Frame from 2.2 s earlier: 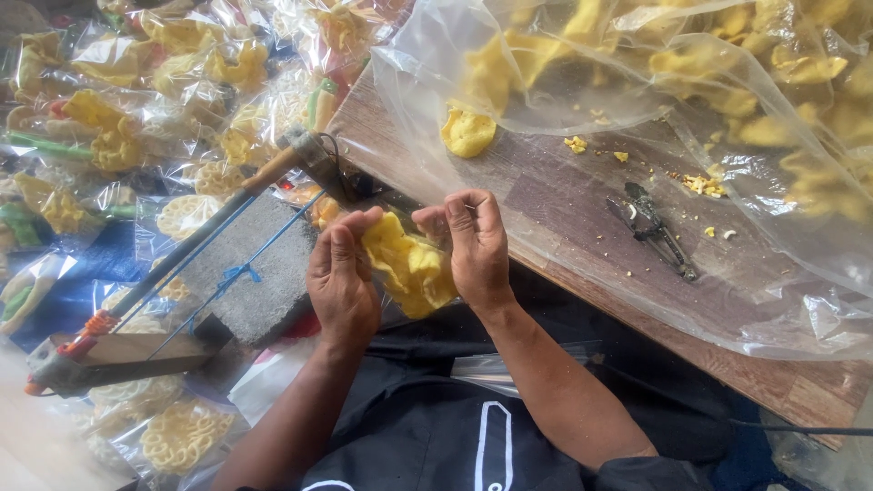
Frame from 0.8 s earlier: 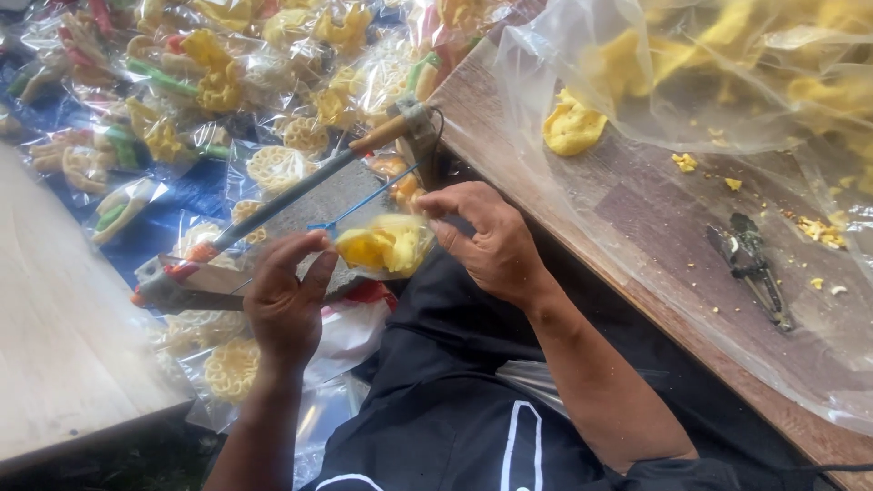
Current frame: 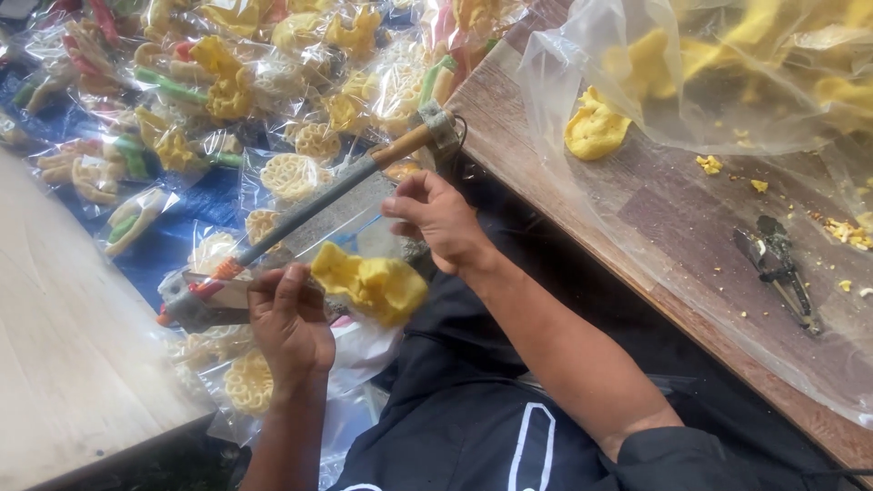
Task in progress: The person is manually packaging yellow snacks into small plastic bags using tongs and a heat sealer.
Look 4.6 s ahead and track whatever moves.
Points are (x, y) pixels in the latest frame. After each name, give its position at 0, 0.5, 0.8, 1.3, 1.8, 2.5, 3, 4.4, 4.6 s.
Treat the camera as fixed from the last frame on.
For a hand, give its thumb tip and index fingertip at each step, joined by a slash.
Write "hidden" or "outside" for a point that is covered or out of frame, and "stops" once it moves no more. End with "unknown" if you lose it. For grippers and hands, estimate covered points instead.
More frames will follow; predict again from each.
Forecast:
small clear bag filled with yellow crackers: (366, 280) (357, 262) (358, 258) (358, 255) (361, 254) (360, 256) (418, 276) (422, 42) (422, 42)
small metal tongs: (779, 271) (779, 271) (779, 271) (779, 271) (779, 271) (779, 271) (779, 271) (779, 271) (754, 266)
left hand: (287, 276)/(278, 274) (274, 264)/(266, 271) (274, 262)/(268, 271) (275, 255)/(268, 262) (278, 252)/(270, 258) (277, 255)/(267, 263) (381, 299)/(376, 255) (571, 368)/(575, 339) (567, 385)/(578, 361)
right hand: (382, 199)/(398, 191) (367, 185)/(390, 179) (368, 181)/(393, 177) (369, 175)/(395, 174) (375, 177)/(401, 177) (370, 180)/(394, 182) (414, 210)/(442, 202) (757, 291)/(803, 270) (753, 296)/(773, 282)

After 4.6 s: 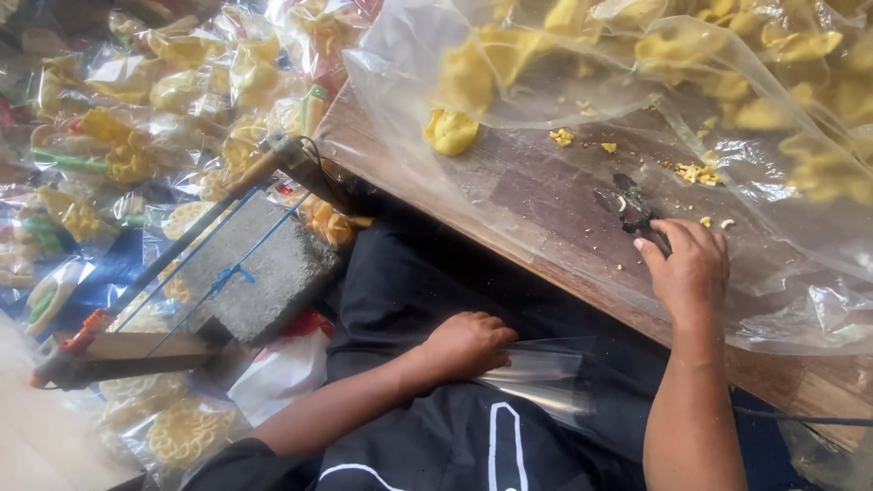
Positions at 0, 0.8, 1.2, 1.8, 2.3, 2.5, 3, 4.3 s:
small metal tongs: (633, 214) (668, 217) (603, 221) (483, 140) (643, 232) (660, 218) (588, 189) (664, 225)
small clear plastic bag: hidden hidden hidden (495, 306) (493, 292) (496, 306) (475, 307) (519, 268)
large yellow cracker: (452, 128) (452, 128) (452, 128) (438, 128) (557, 184) (557, 184) (549, 187) (613, 198)
left hand: (502, 361)/(509, 336) (511, 348)/(504, 339) (512, 335)/(510, 333) (458, 322)/(460, 326) (463, 298)/(471, 279) (477, 296)/(483, 307) (465, 308)/(464, 288) (526, 255)/(513, 244)
right hand: (642, 242)/(655, 225) (656, 248)/(695, 216) (592, 245)/(612, 210) (496, 157)/(500, 151) (672, 257)/(667, 247) (691, 242)/(682, 230) (610, 200)/(606, 192) (685, 256)/(681, 230)

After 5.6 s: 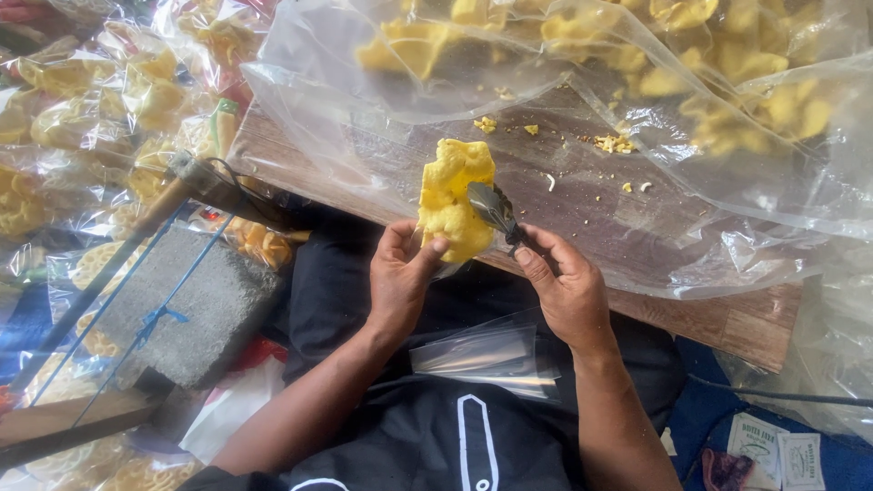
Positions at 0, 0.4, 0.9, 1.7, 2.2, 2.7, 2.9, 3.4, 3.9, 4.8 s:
small metal tongs: (502, 218) (505, 216) (515, 217) (501, 243) (539, 239) (535, 242) (535, 238) (527, 274) (568, 258) (608, 204)
small clear plastic bag: (447, 262) (454, 270) (453, 272) (449, 272) (467, 286) (481, 284) (481, 288) (462, 285) (455, 292) (522, 288)
large yellow cracker: (457, 199) (461, 195) (474, 198) (447, 215) (470, 259) (480, 249) (484, 250) (465, 279) (451, 293) (527, 285)
left hand: (450, 242)/(431, 224) (456, 257)/(434, 227) (448, 250)/(423, 221) (432, 239)/(422, 220) (437, 276)/(443, 258) (473, 280)/(456, 238) (487, 290)/(465, 238) (472, 261)/(453, 219) (462, 246)/(453, 238) (472, 320)/(491, 284)
right hand: (518, 251)/(521, 228) (523, 249)/(525, 226) (537, 252)/(538, 227) (515, 271)/(518, 239) (578, 265)/(564, 232) (565, 267)/(558, 235) (556, 265)/(551, 233) (548, 288)/(541, 263) (588, 282)/(581, 249) (568, 223)/(550, 216)

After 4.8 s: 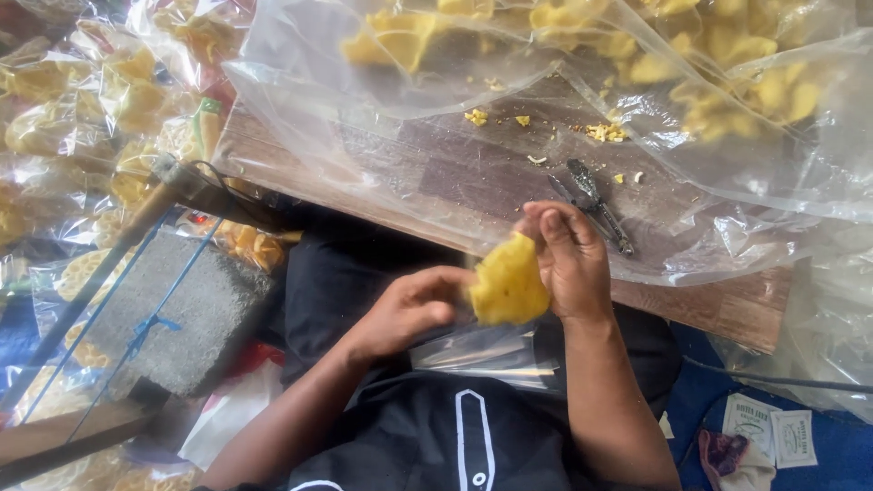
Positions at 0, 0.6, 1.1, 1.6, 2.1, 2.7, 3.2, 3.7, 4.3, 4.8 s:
small metal tongs: (591, 203) (591, 203) (591, 203) (591, 203) (695, 213) (696, 160) (697, 112) (738, 174) (727, 219) (671, 231)
small clear plastic bag: (507, 284) (493, 290) (492, 286) (454, 297) (426, 281) (417, 278) (441, 281) (428, 287) (434, 276) (441, 280)
large yellow cracker: (509, 281) (491, 283) (488, 276) (446, 293) (423, 283) (415, 280) (438, 284) (427, 284) (432, 276) (437, 279)
small yellow cracker: hidden hidden hidden hidden hidden hidden (718, 190) (704, 190) (583, 215) (583, 215)
long curled yellow cracker: hidden hidden hidden hidden hidden hidden (668, 151) (668, 151) (647, 182) (669, 201)
large clear sack of yellow crackers: (563, 68) (563, 68) (563, 68) (563, 68) (563, 68) (559, 38) (567, 67) stops
left hand: (457, 318)/(476, 281) (469, 298)/(461, 268) (470, 305)/(451, 272) (447, 332)/(457, 273) (422, 320)/(438, 289) (417, 310)/(426, 282) (437, 317)/(451, 285) (425, 320)/(438, 287) (434, 310)/(439, 281) (438, 316)/(440, 277)
right hand: (550, 217)/(533, 210) (650, 227)/(566, 203) (547, 268)/(553, 260) (581, 218)/(621, 188) (694, 244)/(722, 226) (779, 40)/(790, 35) (692, 142)/(701, 122) (728, 186)/(735, 189) (728, 248)/(735, 237) (683, 266)/(673, 254)

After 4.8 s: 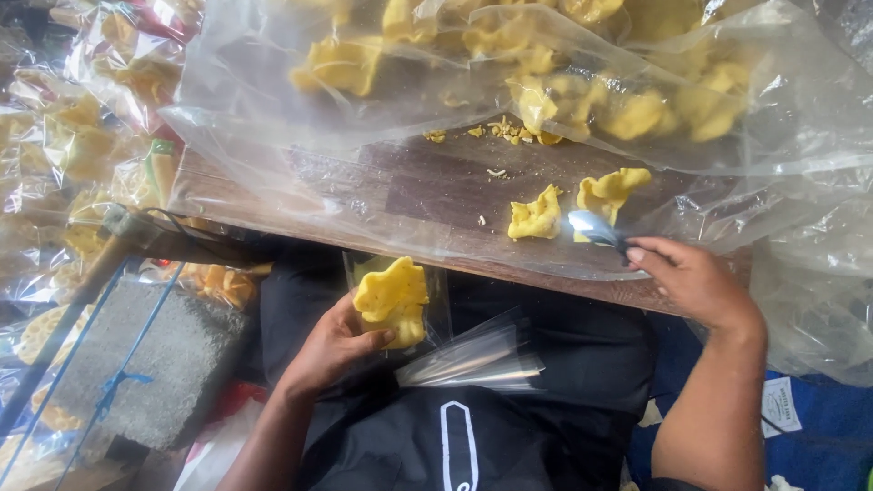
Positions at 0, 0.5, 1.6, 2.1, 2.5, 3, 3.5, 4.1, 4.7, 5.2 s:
small metal tongs: (604, 233) (600, 227) (548, 225) (530, 258) (511, 288) (487, 297) (472, 288) (523, 200) (515, 218) (515, 218)
small clear plastic bag: (396, 300) (391, 295) (418, 307) (405, 301) (417, 304) (421, 315) (423, 315) (408, 307) (370, 300) (278, 327)
large yellow cracker: (391, 300) (385, 293) (410, 308) (397, 303) (406, 310) (412, 322) (417, 326) (407, 311) (373, 304) (284, 330)
small yellow cracker: (535, 217) (535, 217) (477, 214) (458, 250) (443, 288) (436, 293) (425, 301) (401, 281) (359, 280) (264, 305)
long curled yellow cracker: (608, 199) (586, 170) stops
left hand: (394, 339)/(397, 296) (380, 325)/(376, 282) (390, 325)/(400, 281) (382, 296)/(390, 277) (407, 317)/(412, 279) (436, 334)/(430, 285) (436, 321)/(427, 284) (373, 272)/(389, 263) (316, 268)/(335, 264) (189, 305)/(221, 305)
right hand: (637, 259)/(628, 247) (634, 252)/(629, 237) (580, 251)/(565, 216) (561, 282)/(543, 244) (548, 304)/(523, 275) (516, 308)/(494, 280) (501, 297)/(482, 279) (538, 228)/(547, 180) (372, 254)/(362, 250) (278, 243)/(275, 246)

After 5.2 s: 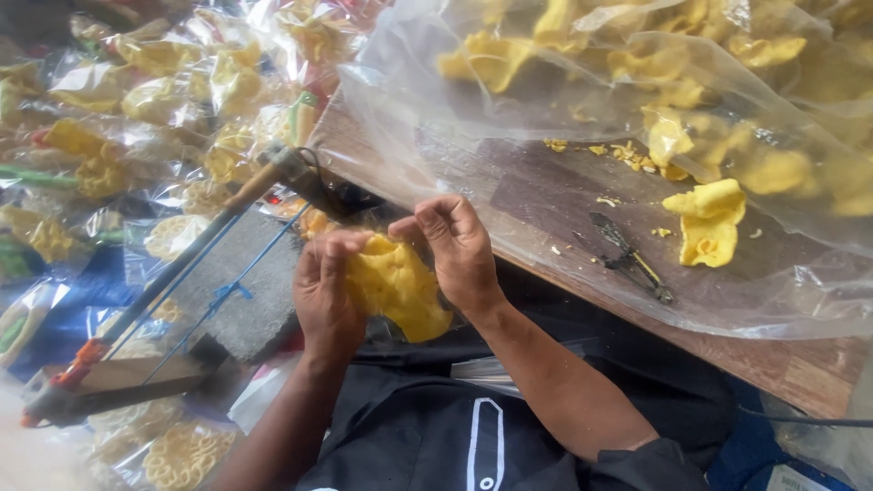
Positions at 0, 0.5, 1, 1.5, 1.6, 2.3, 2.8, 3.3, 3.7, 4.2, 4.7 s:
small clear plastic bag: (398, 285) (324, 284) (276, 293) (255, 295) (246, 292) (235, 296) (237, 291) (235, 289) (238, 289) (271, 289) (440, 303)
large yellow cracker: (402, 289) (328, 287) (279, 294) (259, 296) (250, 296) (249, 300) (250, 295) (247, 294) (249, 293) (277, 291) (441, 307)
small yellow cracker: (386, 262) (309, 268) (269, 286) (251, 290) (242, 292) (227, 292) (228, 284) (226, 282) (227, 282) (263, 283) hidden
left hand: (331, 242)/(353, 251) (223, 289)/(242, 271) (191, 307)/(198, 305) (208, 327)/(192, 311) (200, 326)/(189, 314) (163, 323)/(151, 332) (160, 313)/(151, 325) (155, 306)/(147, 321) (157, 305)/(149, 320) (204, 317)/(193, 294) (418, 312)/(426, 273)
right hand: (422, 208)/(414, 211) (350, 209)/(347, 218) (309, 240)/(324, 232) (285, 259)/(269, 239) (280, 258)/(263, 241) (229, 225)/(248, 211) (236, 217)/(254, 206) (234, 215)/(253, 204) (236, 215)/(257, 208) (279, 229)/(299, 214) (439, 279)/(434, 274)

